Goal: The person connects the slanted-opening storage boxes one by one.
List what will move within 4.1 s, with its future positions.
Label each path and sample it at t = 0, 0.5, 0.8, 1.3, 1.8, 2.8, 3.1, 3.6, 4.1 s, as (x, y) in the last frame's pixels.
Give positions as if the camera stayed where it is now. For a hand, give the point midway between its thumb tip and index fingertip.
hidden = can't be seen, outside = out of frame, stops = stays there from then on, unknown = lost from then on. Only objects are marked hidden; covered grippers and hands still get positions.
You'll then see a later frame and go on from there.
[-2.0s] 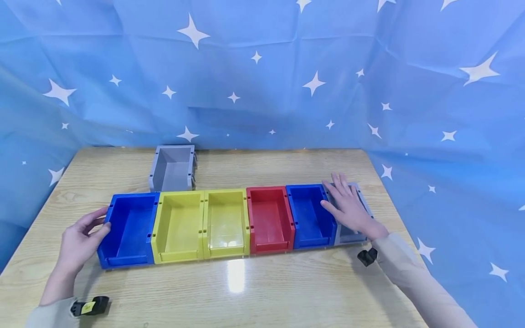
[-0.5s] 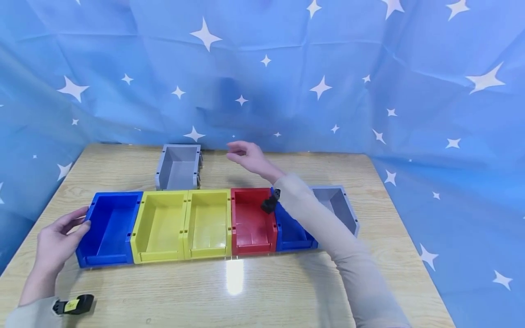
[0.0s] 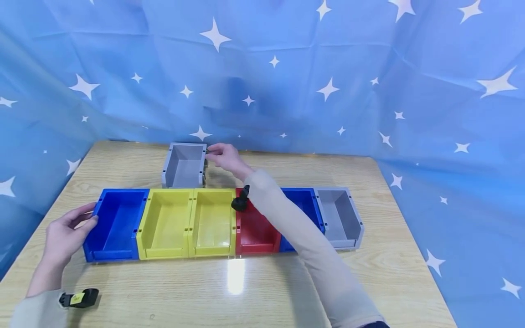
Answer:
grey storage box: (185, 166) (185, 166) (184, 166) (187, 165) (198, 157) (272, 147) (302, 154) (347, 174) (381, 194)
right hand: (213, 153) (207, 156) (208, 157) (210, 156) (221, 144) (297, 135) (328, 141) (377, 161) (411, 184)

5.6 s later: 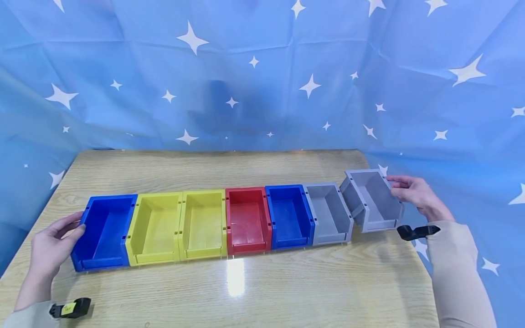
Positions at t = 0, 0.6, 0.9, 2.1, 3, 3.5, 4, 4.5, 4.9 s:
right hand: (394, 186) (393, 186) (393, 186) (368, 184) (353, 187) (352, 188) (350, 190) (348, 191) (346, 193)

